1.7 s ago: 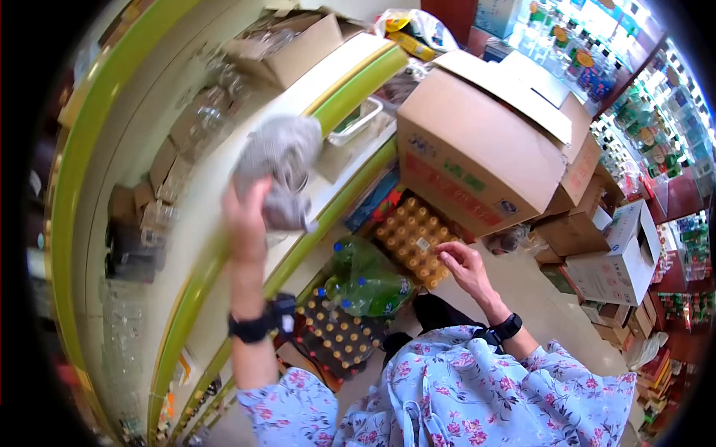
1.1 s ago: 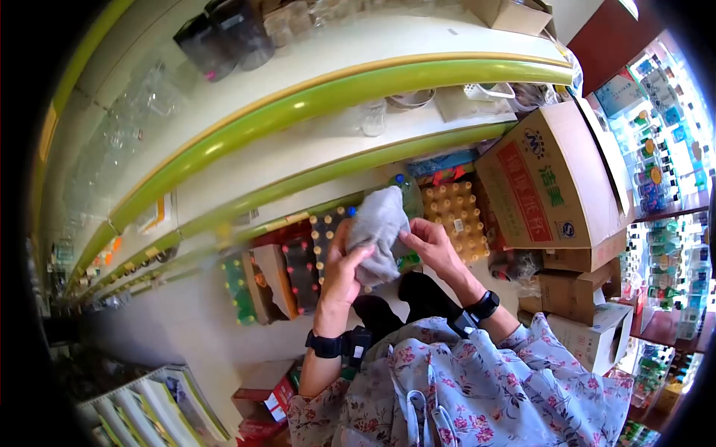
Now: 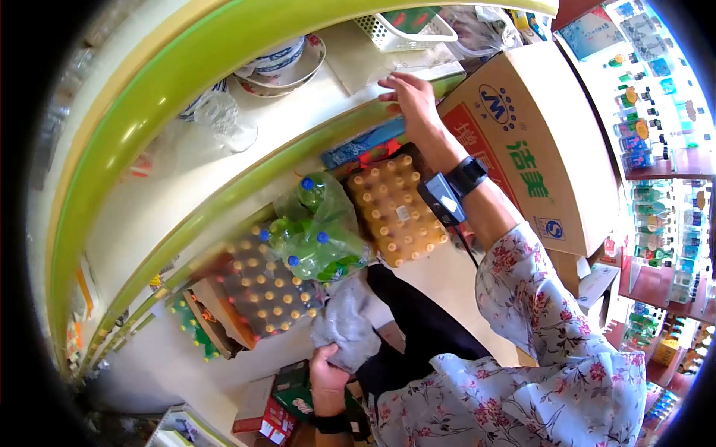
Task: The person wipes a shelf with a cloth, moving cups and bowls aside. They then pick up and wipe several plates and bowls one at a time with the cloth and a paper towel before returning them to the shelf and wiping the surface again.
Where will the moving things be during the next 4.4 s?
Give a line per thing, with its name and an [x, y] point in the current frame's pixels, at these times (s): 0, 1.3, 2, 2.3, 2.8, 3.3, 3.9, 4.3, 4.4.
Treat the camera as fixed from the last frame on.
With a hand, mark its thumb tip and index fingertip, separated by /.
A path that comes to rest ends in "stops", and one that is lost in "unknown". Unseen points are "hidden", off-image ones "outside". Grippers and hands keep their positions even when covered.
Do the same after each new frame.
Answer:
grey cloth: [347, 324] [347, 182] [248, 284] [121, 286] [116, 229] [106, 308] [107, 277] [96, 260] [92, 255]
left hand: [332, 346]/[333, 320] [342, 200]/[329, 179] [236, 285]/[239, 272] [122, 285]/[118, 274] [134, 223]/[127, 207] [89, 300]/[89, 306] [107, 269]/[98, 266] [102, 259]/[94, 248] [98, 255]/[90, 242]
right hand: [387, 78]/[384, 78] [418, 155]/[395, 147] [299, 258]/[294, 257] [200, 230]/[193, 212] [192, 218]/[178, 191] [195, 219]/[177, 191] [198, 230]/[174, 195] [192, 235]/[166, 198] [191, 235]/[166, 198]

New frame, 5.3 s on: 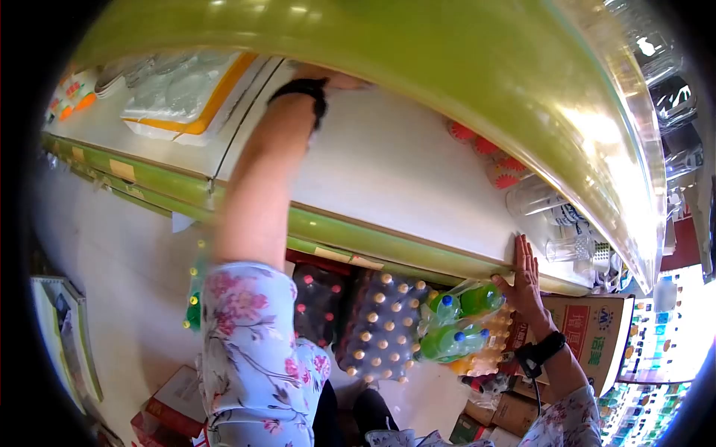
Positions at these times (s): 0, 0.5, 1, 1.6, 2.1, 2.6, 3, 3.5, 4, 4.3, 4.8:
grey cloth: [306, 101] [314, 103] [432, 154] [353, 146] [356, 129] [407, 160] [441, 184] stops
red-flowered glass: hidden hidden hidden hidden hidden hidden [452, 65] [418, 47] [356, 49] [388, 64] [388, 64]
left hand: [354, 91]/[356, 70] [347, 73]/[347, 56] [432, 186]/[444, 175] [363, 156]/[370, 138] [367, 106]/[371, 92] [438, 170]/[438, 152] [446, 98]/[423, 76] [408, 63]/[376, 46] [335, 64]/[322, 52] [359, 80]/[347, 61] [477, 111]/[460, 83]

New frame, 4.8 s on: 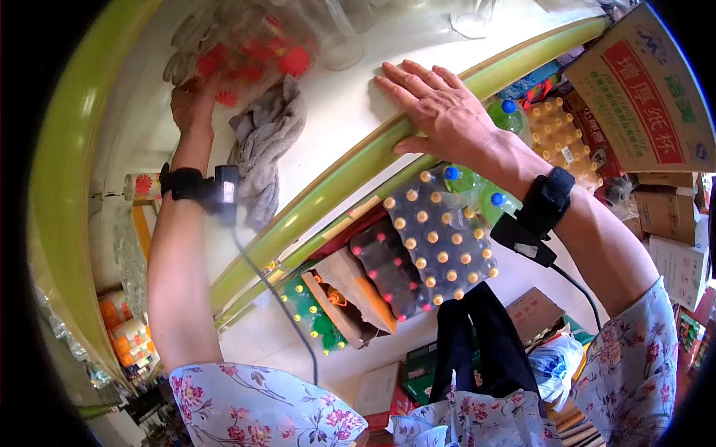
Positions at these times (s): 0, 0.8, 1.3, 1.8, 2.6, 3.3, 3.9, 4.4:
grey cloth: [266, 140] [266, 140] [266, 140] [266, 140] [266, 140] [276, 157] [308, 130] [302, 137]
red-flowered glass: [207, 80] [160, 213] [154, 213] stops
red-flowered glass: [213, 48] [213, 48] [213, 48] [195, 74] [176, 229] [170, 244] stops
red-flowered glass: [244, 54] [244, 54] [244, 54] [244, 54] [244, 54] [244, 54] [244, 54] [222, 66]
left hand: [218, 72]/[198, 77] [159, 211]/[153, 206] [192, 116]/[173, 117] [197, 59]/[181, 70] [175, 226]/[162, 230] [219, 236]/[192, 229] [280, 160]/[263, 139] [274, 159]/[254, 136]
right hand: [399, 145]/[381, 76] [398, 142]/[379, 78] [402, 144]/[381, 75] [400, 146]/[382, 75] [374, 138]/[362, 84] [280, 170]/[274, 140] [193, 80]/[180, 46] [221, 59]/[203, 30]

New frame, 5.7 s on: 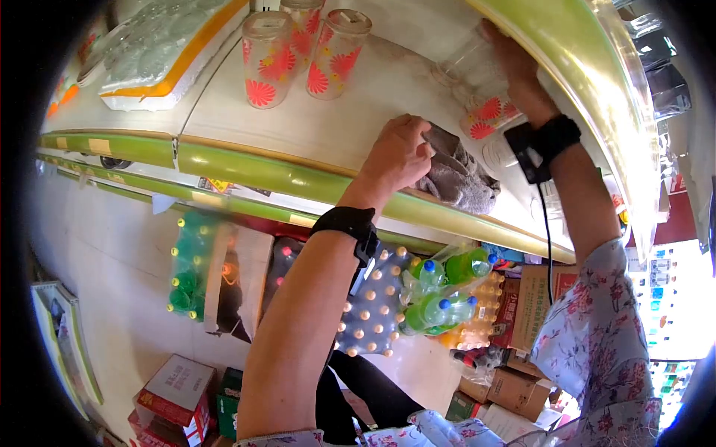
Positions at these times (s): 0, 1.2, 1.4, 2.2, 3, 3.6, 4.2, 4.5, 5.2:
grey cloth: [453, 170] [451, 171] [451, 171] [451, 171] [442, 168] [445, 162] [394, 112] [369, 94] hidden
tall clear glass: [464, 58] [408, 54] [404, 54] [371, 88] [212, 58] [250, 57] [250, 57] hidden hidden
left hand: [425, 143]/[427, 128] [414, 129]/[417, 107] [417, 133]/[418, 111] [385, 139]/[341, 66] [236, 67]/[200, 55] [383, 185]/[364, 153] [411, 116]/[397, 65] [400, 71]/[369, 51] [465, 92]/[458, 78]
right hand: [470, 34]/[486, 16] [414, 12]/outside [410, 16]/[421, 1] [365, 92]/[385, 37] [459, 188]/[473, 156] [474, 172]/[470, 168] [484, 187]/[489, 170] [486, 193]/[487, 176] [488, 193]/[489, 184]

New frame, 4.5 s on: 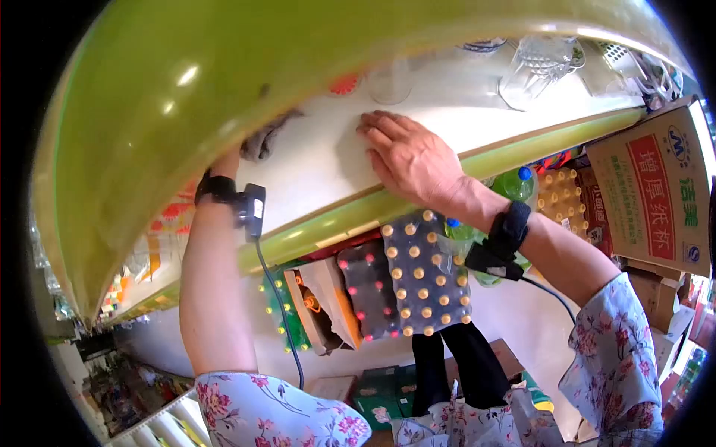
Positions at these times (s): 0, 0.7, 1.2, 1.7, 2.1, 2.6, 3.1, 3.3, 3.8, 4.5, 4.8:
grey cloth: [264, 134] hidden hidden hidden hidden [286, 112] [288, 127] [292, 114] [293, 137] [290, 169] [350, 154]
left hand: [252, 106]/[231, 110] [301, 63]/[297, 51] [246, 99]/[235, 89] [258, 91]/[249, 83] [247, 103]/[244, 90] [288, 85]/[301, 60] [286, 87]/[285, 63] [298, 78]/[302, 53] [267, 123]/[282, 97] [279, 179]/[276, 143] [381, 163]/[384, 138]
right hand: [378, 152]/[368, 131] [379, 151]/[375, 138] [383, 151]/[374, 134] [383, 154]/[379, 141] [386, 159]/[378, 141] [383, 156]/[372, 136] [384, 153]/[374, 135] [383, 153]/[373, 135] [384, 152]/[370, 136] [384, 151]/[375, 110] [393, 137]/[381, 107]

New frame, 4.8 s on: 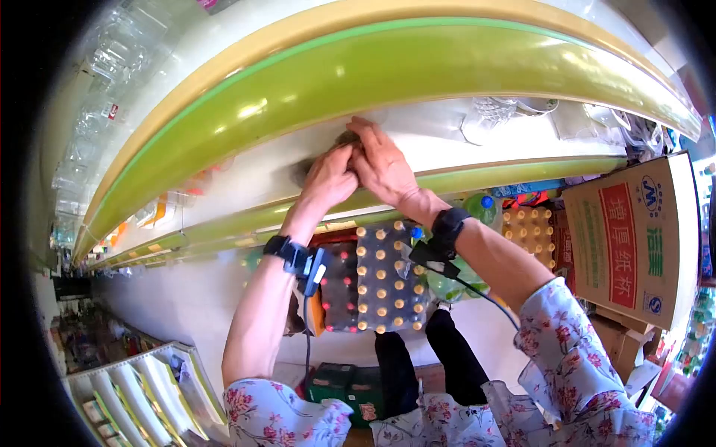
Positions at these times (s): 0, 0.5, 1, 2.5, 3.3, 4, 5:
grey cloth: [330, 160] [295, 156] [340, 151] [327, 156] [322, 162] [291, 179] [291, 179]
tall clear glass: [366, 107] [366, 107] [366, 107] [366, 107] [363, 86] [266, 111] [230, 151]
left hand: [348, 171]/[357, 152] [275, 137]/[264, 116] [340, 145]/[345, 137] [268, 106]/[265, 108] [333, 167]/[324, 147] [238, 171]/[234, 160] [251, 167]/[223, 152]
right hand: [357, 152]/[353, 129] [402, 137]/[404, 121] [395, 141]/[400, 118] [394, 142]/[397, 121] [343, 99]/[370, 76] [254, 126]/[272, 105] [318, 58]/[338, 39]

